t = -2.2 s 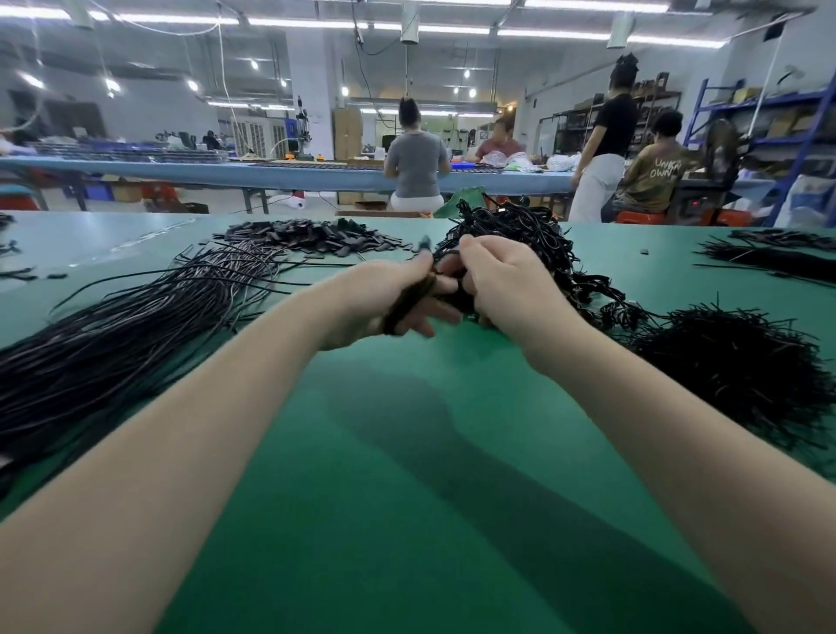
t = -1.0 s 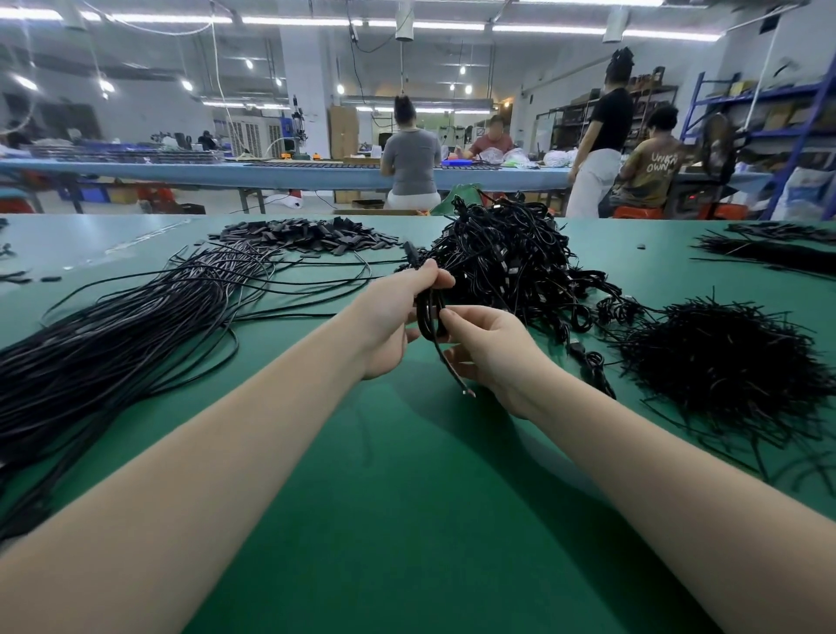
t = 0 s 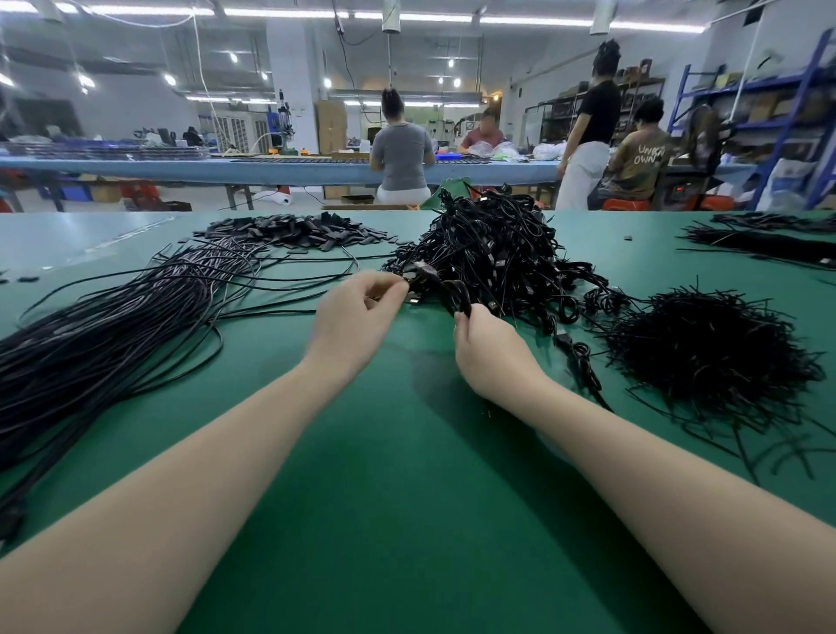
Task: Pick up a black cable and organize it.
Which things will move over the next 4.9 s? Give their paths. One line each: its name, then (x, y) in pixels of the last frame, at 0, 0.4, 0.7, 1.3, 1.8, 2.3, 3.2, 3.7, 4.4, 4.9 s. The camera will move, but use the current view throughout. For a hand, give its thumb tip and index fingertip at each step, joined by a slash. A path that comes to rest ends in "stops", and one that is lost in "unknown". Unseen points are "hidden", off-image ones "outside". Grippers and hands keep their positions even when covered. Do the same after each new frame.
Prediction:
black USB cable: (447, 293) (426, 343) (429, 344) (398, 300) (393, 300) (428, 339) (412, 278) (411, 286) (417, 286) (409, 324)
black twist tie: hidden hidden hidden hidden hidden (426, 323) (428, 301) (416, 305) (419, 302) (420, 312)
left hand: (402, 283)/(406, 282) (418, 351)/(437, 319) (429, 337)/(411, 332) (394, 312)/(380, 341) (393, 310)/(383, 340) (426, 327)/(426, 336) (419, 283)/(424, 307) (410, 292)/(413, 314) (413, 292)/(425, 308) (425, 300)/(421, 329)
right hand: (456, 310)/(463, 337) (422, 346)/(436, 356) (429, 337)/(442, 340) (625, 352)/(628, 342) (583, 279)/(583, 284) (422, 320)/(419, 315) (424, 293)/(429, 294) (414, 305)/(420, 317) (418, 304)/(424, 312) (441, 308)/(442, 314)

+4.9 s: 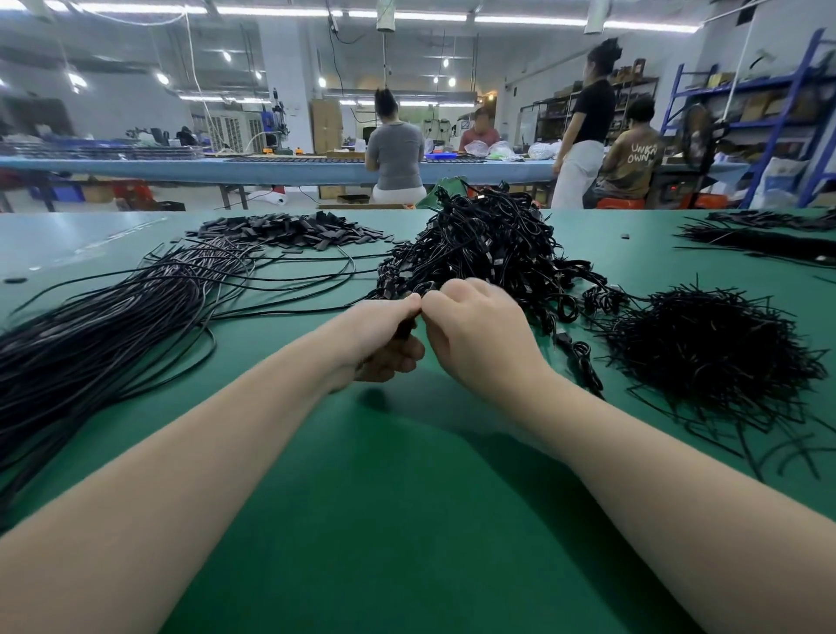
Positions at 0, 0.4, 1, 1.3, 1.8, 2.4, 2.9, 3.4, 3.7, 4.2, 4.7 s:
black USB cable: (406, 325) (411, 312) (407, 349) (413, 326) (399, 317) (411, 317) (409, 321) (413, 327) (409, 328) (383, 339) (365, 336)
black twist tie: (417, 313) (418, 320) (419, 331) (427, 322) (418, 299) (422, 306) (422, 307) (418, 307) (416, 310) (402, 323) hidden
left hand: (422, 300)/(418, 330) (414, 277)/(432, 303) (395, 352)/(428, 328) (416, 337)/(427, 315) (402, 295)/(416, 293) (416, 298)/(402, 305) (420, 329)/(427, 302) (415, 301)/(414, 301) (411, 298)/(414, 313) (402, 314)/(399, 311) (396, 323)/(386, 336)
right hand: (439, 309)/(440, 315) (435, 303)/(445, 312) (425, 333)/(420, 339) (432, 326)/(424, 328) (433, 306)/(436, 313) (431, 305)/(437, 315) (431, 309)/(431, 313) (427, 307)/(433, 317) (428, 309)/(432, 319) (419, 325)/(423, 331) (410, 325)/(408, 333)

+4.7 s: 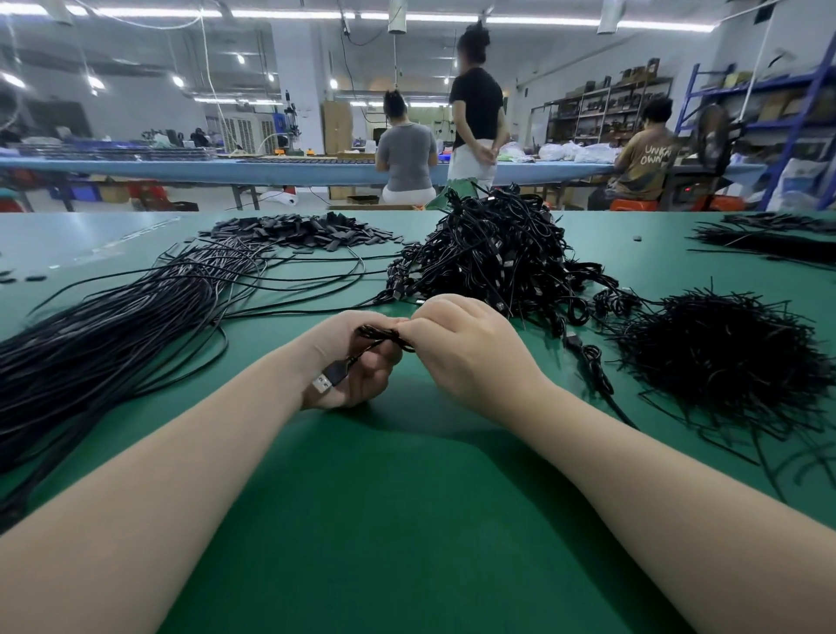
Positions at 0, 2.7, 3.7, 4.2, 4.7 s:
black USB cable: hidden (346, 339) (412, 366) (393, 339) (490, 324)
left hand: (406, 324)/(396, 337) (399, 176)/(409, 182) (378, 268)/(415, 319) (256, 276)/(295, 284) (376, 274)/(402, 316)
right hand: (420, 327)/(417, 334) (428, 289)/(443, 247) (442, 282)/(456, 326) (466, 313)/(482, 349) (373, 354)/(378, 370)

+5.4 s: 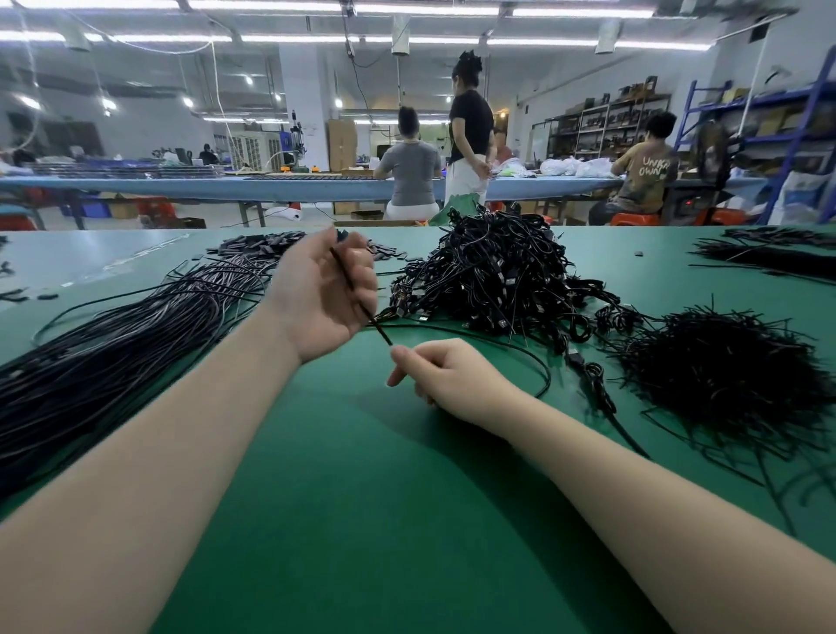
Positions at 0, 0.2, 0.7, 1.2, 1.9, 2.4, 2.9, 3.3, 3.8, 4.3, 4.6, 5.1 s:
black USB cable: (372, 320) (373, 339) (342, 303) (358, 287) (367, 290) (406, 347) (406, 342) (420, 339) (422, 336) (435, 344) (432, 360) (448, 368)
left hand: (349, 230)/(358, 241) (419, 301)/(424, 362) (314, 210)/(370, 215) (351, 228)/(402, 246) (353, 234)/(397, 245) (419, 297)/(434, 313) (407, 295)/(433, 306) (414, 289)/(443, 300) (421, 300)/(451, 311) (420, 344)/(428, 318) (428, 355)/(408, 376) (457, 348)/(466, 384)
right hand: (386, 349)/(393, 389) (412, 319)/(444, 358) (365, 362)/(361, 397) (382, 326)/(369, 357) (390, 337)/(385, 366) (417, 333)/(412, 342) (413, 327)/(403, 348) (391, 342)/(406, 330) (421, 342)/(434, 339) (446, 347)/(455, 355) (448, 346)/(444, 343) (480, 336)/(491, 345)

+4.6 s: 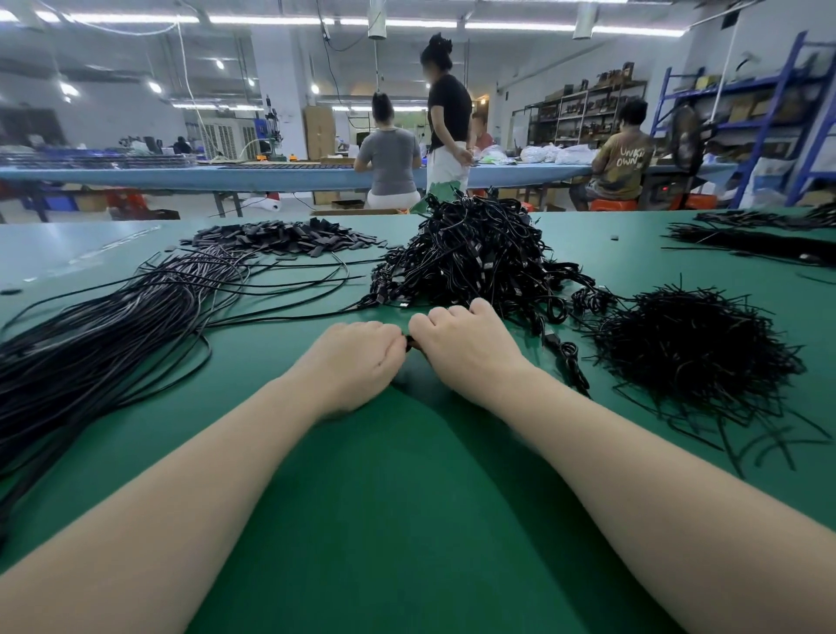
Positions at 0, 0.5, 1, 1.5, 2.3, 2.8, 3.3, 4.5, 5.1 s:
black USB cable: (410, 342) (426, 349) (408, 317) (410, 311) (386, 297) (387, 302) (393, 304) (413, 335) (457, 295)
black twist tie: hidden hidden hidden hidden (463, 349) (432, 354) (421, 360) (414, 330) hidden
left hand: (405, 337)/(386, 359) (434, 329)/(444, 364) (398, 324)/(385, 347) (401, 318)/(385, 347) (387, 306)/(386, 334) (393, 313)/(379, 340) (392, 317)/(381, 343) (413, 332)/(391, 334) (446, 308)/(430, 333)
right hand: (425, 327)/(422, 325) (455, 316)/(467, 325) (540, 252)/(529, 229) (602, 313)/(600, 315) (435, 317)/(421, 316) (405, 329)/(419, 316) (398, 340)/(411, 324) (411, 323)/(412, 326) (450, 301)/(444, 313)

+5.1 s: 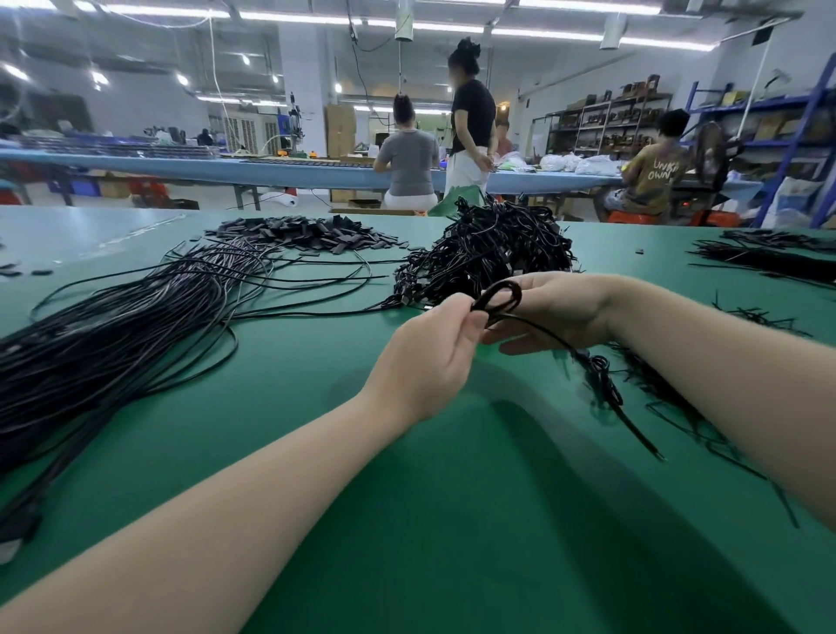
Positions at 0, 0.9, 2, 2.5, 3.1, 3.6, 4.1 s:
black USB cable: (494, 301) (434, 294) (434, 315) (406, 330) (433, 298) (426, 307) (432, 313)
left hand: (483, 312)/(463, 337) (421, 299)/(430, 313) (424, 294)/(433, 317) (428, 306)/(430, 329) (437, 292)/(438, 286) (437, 304)/(442, 313) (441, 292)/(441, 302)
right hand: (485, 306)/(479, 318) (429, 308)/(430, 321) (444, 304)/(449, 319) (448, 321)/(453, 326) (444, 295)/(441, 300) (465, 309)/(463, 312) (456, 302)/(455, 311)

